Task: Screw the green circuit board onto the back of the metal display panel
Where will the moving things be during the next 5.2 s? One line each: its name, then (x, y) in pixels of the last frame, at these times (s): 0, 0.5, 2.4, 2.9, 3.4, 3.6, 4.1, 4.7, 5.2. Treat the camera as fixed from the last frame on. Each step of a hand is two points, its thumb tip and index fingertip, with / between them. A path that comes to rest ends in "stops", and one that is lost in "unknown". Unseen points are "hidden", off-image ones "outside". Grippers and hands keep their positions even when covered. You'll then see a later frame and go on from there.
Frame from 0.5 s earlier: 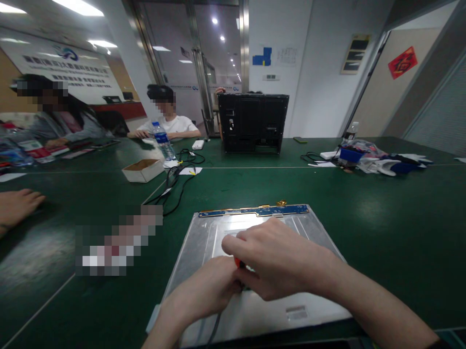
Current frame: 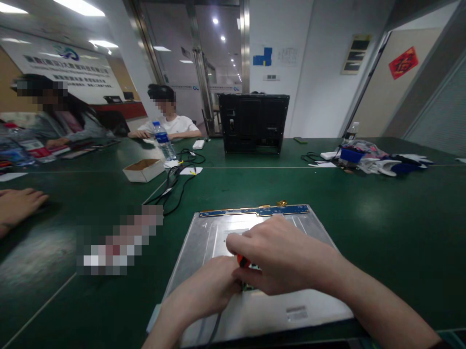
orange and black screwdriver: (243, 263) (240, 266) (241, 266) (241, 266) (244, 261) (253, 247) (305, 204) (309, 211) (295, 213)
right hand: (237, 272)/(238, 259) (239, 273)/(240, 263) (244, 272)/(239, 264) (244, 272)/(240, 263) (246, 267)/(242, 260) (253, 250)/(252, 245) (304, 206)/(311, 202) (307, 211)/(310, 207) (292, 214)/(298, 210)

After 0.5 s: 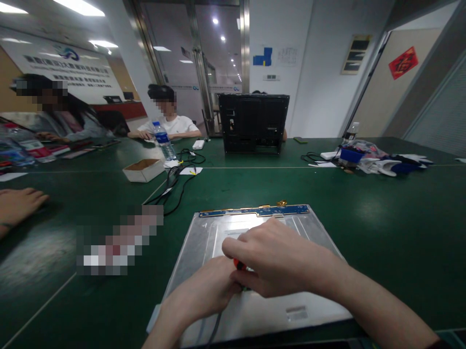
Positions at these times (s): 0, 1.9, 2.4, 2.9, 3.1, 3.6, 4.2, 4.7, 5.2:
orange and black screwdriver: (240, 266) (241, 266) (241, 266) (244, 261) (253, 247) (305, 204) (309, 211) (295, 213) (250, 217)
right hand: (239, 273)/(240, 263) (244, 272)/(239, 264) (244, 272)/(240, 263) (246, 267)/(242, 260) (252, 250)/(251, 245) (304, 206)/(311, 202) (307, 211)/(310, 207) (292, 214)/(298, 210) (241, 225)/(246, 217)

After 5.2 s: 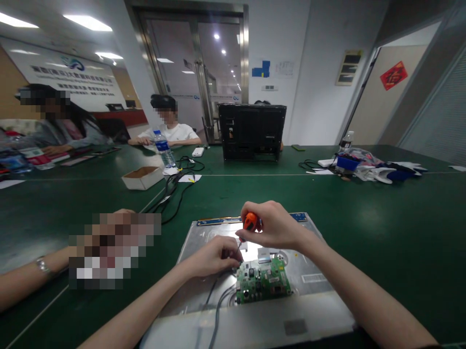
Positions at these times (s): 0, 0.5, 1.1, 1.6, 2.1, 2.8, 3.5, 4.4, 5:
orange and black screwdriver: (248, 227) (248, 229) (246, 232) (245, 231) (241, 232) (240, 231) (241, 230) (243, 228) (261, 211)
left hand: (237, 266)/(240, 267) (237, 266)/(238, 267) (236, 266)/(239, 266) (236, 266)/(239, 266) (238, 266)/(239, 267) (237, 266)/(237, 266) (238, 266)/(239, 267) (237, 265)/(239, 266) (236, 253)/(237, 253)
right hand: (239, 235)/(244, 227) (239, 238)/(244, 231) (238, 241)/(242, 234) (236, 240)/(235, 226) (236, 239)/(234, 228) (235, 239)/(235, 230) (233, 238)/(235, 227) (234, 235)/(239, 223) (253, 217)/(259, 206)

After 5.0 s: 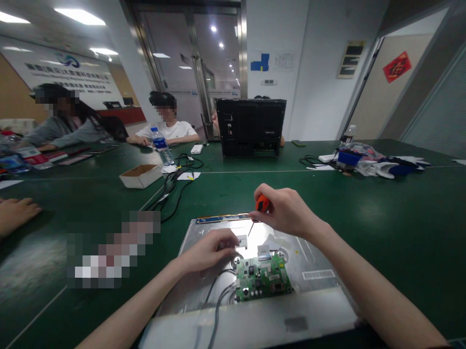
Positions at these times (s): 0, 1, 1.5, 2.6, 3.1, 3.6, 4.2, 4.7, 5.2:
orange and black screwdriver: (260, 208) (307, 208) (308, 208) (316, 219) (293, 218) (296, 223) (295, 223) (293, 224) (290, 225)
left hand: (235, 251)/(237, 251) (242, 240)/(239, 245) (278, 253)/(278, 256) (280, 255)/(281, 257) stops
right hand: (251, 215)/(258, 204) (302, 210)/(312, 207) (303, 208)/(311, 207) (310, 213)/(315, 209) (279, 225)/(285, 216) (290, 218)/(291, 206) (287, 221)/(289, 209) (288, 230)/(286, 208) (283, 231)/(286, 207)

